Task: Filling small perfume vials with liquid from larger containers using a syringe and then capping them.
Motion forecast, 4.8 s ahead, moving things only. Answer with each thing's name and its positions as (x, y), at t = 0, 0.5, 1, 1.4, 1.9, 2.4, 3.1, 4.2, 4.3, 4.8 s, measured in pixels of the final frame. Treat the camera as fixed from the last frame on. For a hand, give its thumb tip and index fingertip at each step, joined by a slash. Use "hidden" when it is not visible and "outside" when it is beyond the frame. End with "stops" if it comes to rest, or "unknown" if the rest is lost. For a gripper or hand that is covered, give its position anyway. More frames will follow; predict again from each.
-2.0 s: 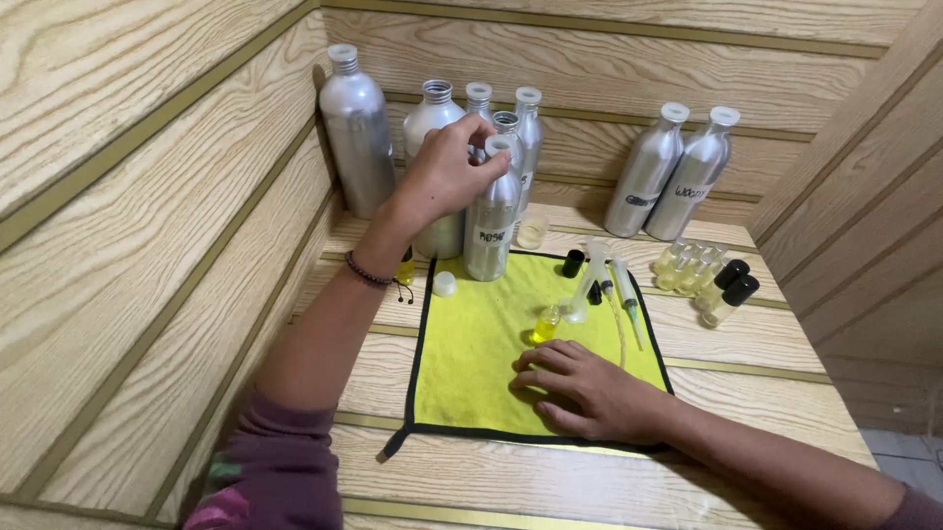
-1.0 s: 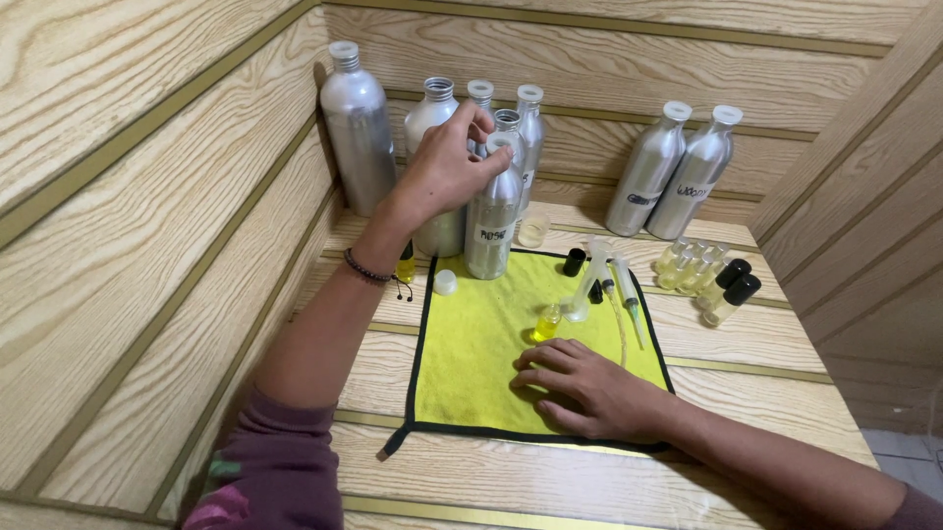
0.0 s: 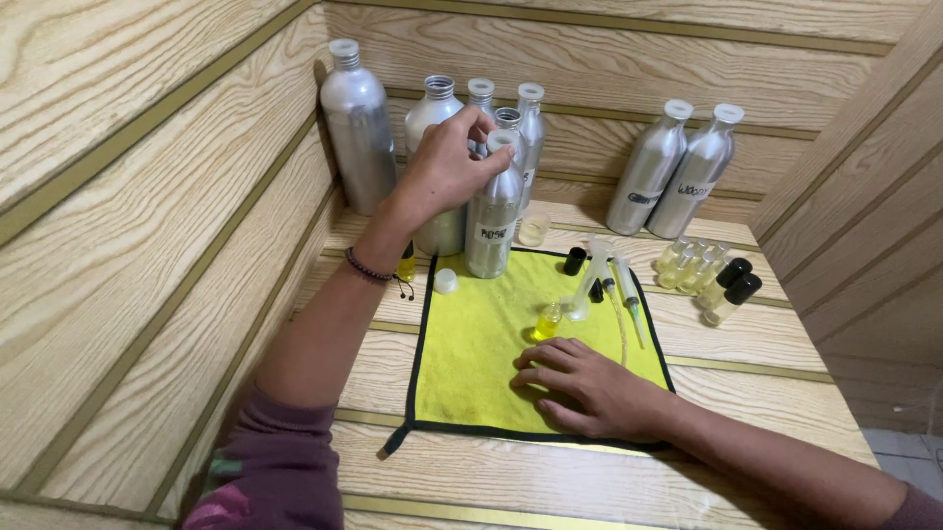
translucent white bottle stopper: (501, 138) (502, 138) (503, 133) (513, 133) hidden hidden (454, 308) stops
left hand: (512, 152)/(495, 143) (512, 153)/(490, 145) (518, 144)/(494, 133) (515, 152)/(523, 116) (463, 302)/(480, 270) (475, 292)/(479, 293) (509, 210)/(504, 193) (503, 201)/(493, 139) stops
right hand: (536, 402)/(512, 383) (536, 402)/(512, 384) (536, 404)/(512, 383) (537, 403)/(512, 382) (537, 404)/(511, 385) (536, 404)/(511, 384) (533, 404)/(509, 382) (610, 256)/(599, 223) (611, 260)/(599, 223) (586, 254)/(593, 257)

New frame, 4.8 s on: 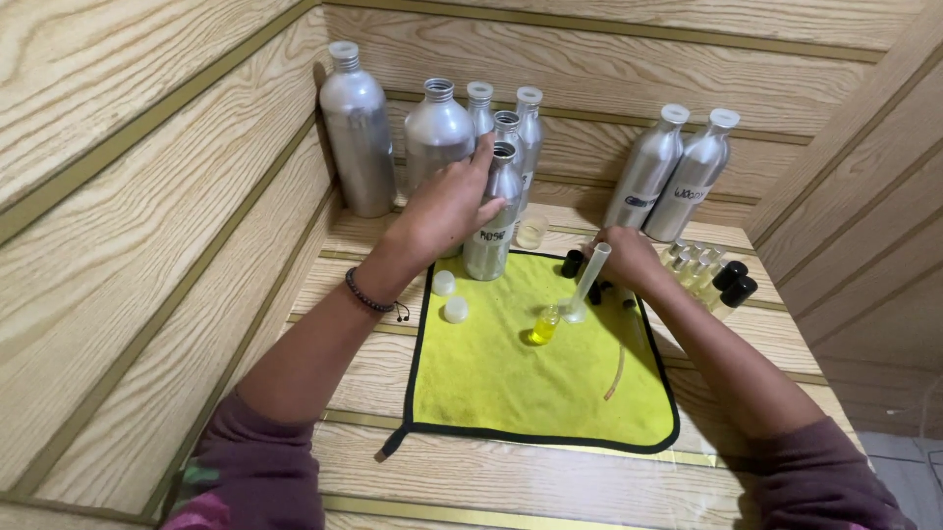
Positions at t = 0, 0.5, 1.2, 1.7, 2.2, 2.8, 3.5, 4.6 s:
plastic syringe with long tube: (604, 274) (602, 234) (632, 192) (750, 108) (671, 95) (584, 80) (531, 118) (545, 116)
right hand: (585, 257)/(592, 260) (595, 220)/(594, 219) (649, 167)/(634, 155) (812, 91)/(796, 79) unknown

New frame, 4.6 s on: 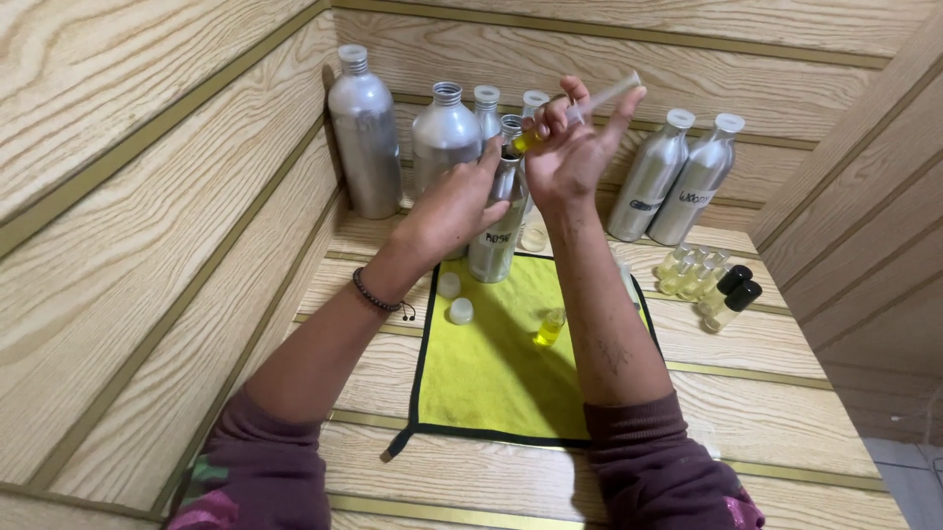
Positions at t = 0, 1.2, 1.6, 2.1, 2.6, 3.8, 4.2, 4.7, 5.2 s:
right hand: (641, 98)/(567, 88) (602, 95)/(598, 89) (630, 82)/(597, 67) (672, 92)/(599, 131) (612, 96)/(594, 79) (676, 93)/(582, 69) (606, 86)/(590, 64) (600, 80)/(586, 74) (650, 83)/(585, 73)

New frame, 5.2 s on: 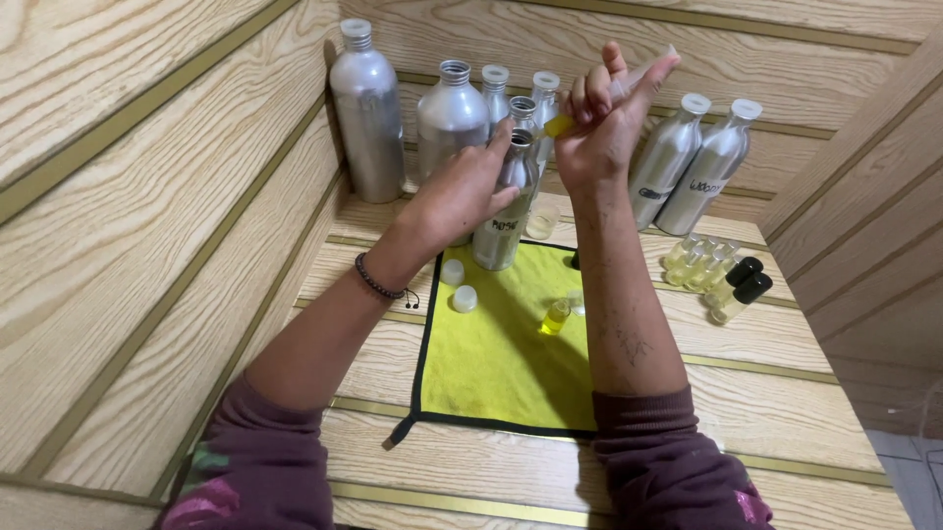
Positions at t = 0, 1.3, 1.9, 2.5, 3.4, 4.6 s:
right hand: (672, 63)/(602, 51) (632, 57)/(620, 43) (709, 75)/(611, 42) (619, 71)/(612, 63) (651, 69)/(618, 56) (696, 63)/(625, 94)

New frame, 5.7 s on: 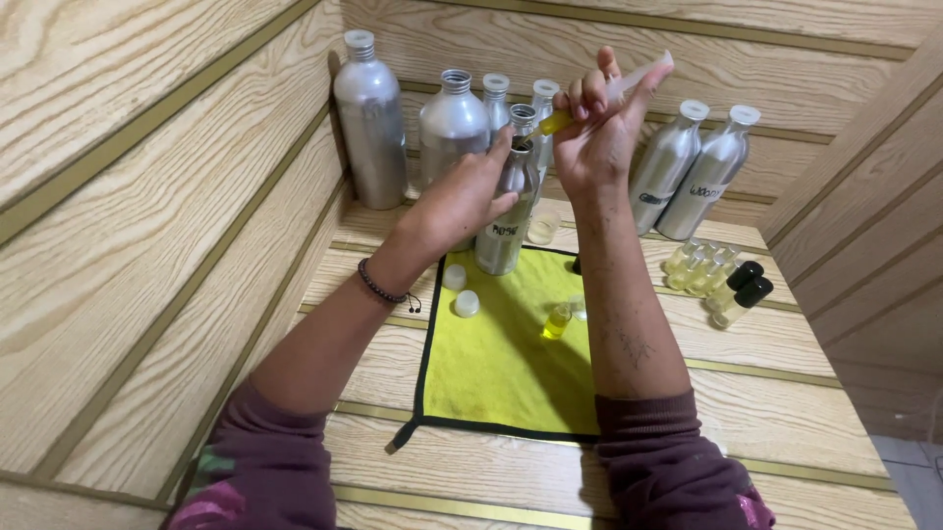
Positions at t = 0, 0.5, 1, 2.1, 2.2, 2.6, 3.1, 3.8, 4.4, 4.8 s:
plastic syringe with long tube: (588, 105) (569, 113) (569, 109) (584, 106) (584, 107) (585, 109) (578, 109) (588, 108) (626, 89) (642, 84)
right hand: (667, 71)/(601, 55) (636, 67)/(589, 53) (611, 76)/(601, 71) (657, 68)/(613, 85) (659, 69)/(613, 87) (659, 70)/(614, 89) (664, 58)/(616, 91) (673, 55)/(629, 69) (728, 32)/(670, 42) (746, 23)/(694, 36)

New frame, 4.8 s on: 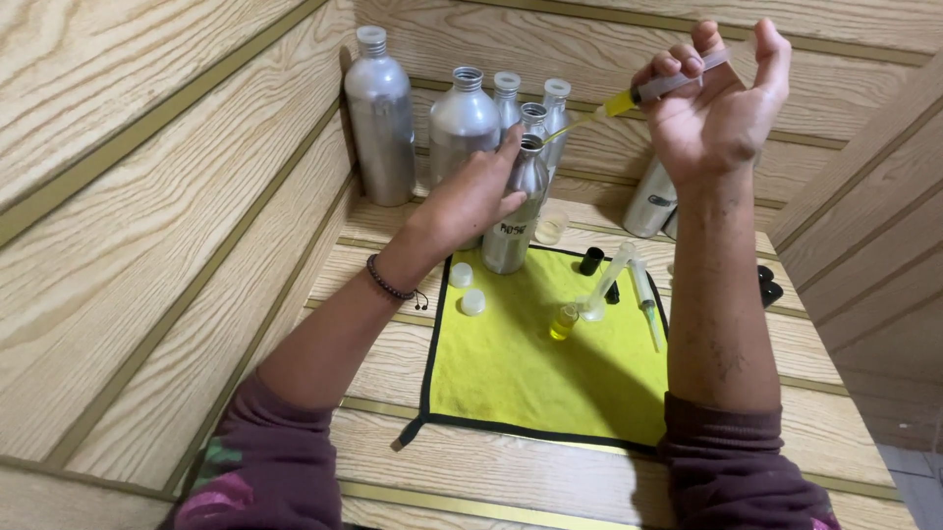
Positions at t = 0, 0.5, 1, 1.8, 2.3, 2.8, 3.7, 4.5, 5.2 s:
plastic syringe with long tube: (657, 87) (740, 104) (791, 106) (846, 128) (846, 132) (785, 137) (710, 144) (689, 146) (680, 152)
clear graduated cylinder: (607, 280) (607, 280) (607, 280) (607, 280) (607, 280) (607, 280) (604, 271) (578, 267) (571, 264)
left hand: (524, 200)/(523, 128) (524, 199)/(523, 128) (526, 201)/(521, 125) (525, 202)/(522, 127) (525, 200)/(523, 125) (526, 188)/(524, 120) (609, 304)/(626, 284) (586, 297)/(592, 293) (545, 306)/(574, 300)
right hand: (765, 27)/(711, 39) (855, 64)/(802, 60) (910, 79)/(861, 66) outside/(922, 67) outside/(925, 64) (881, 82)/(829, 77) (779, 76)/(735, 89) (753, 81)/(710, 96) (746, 85)/(704, 97)

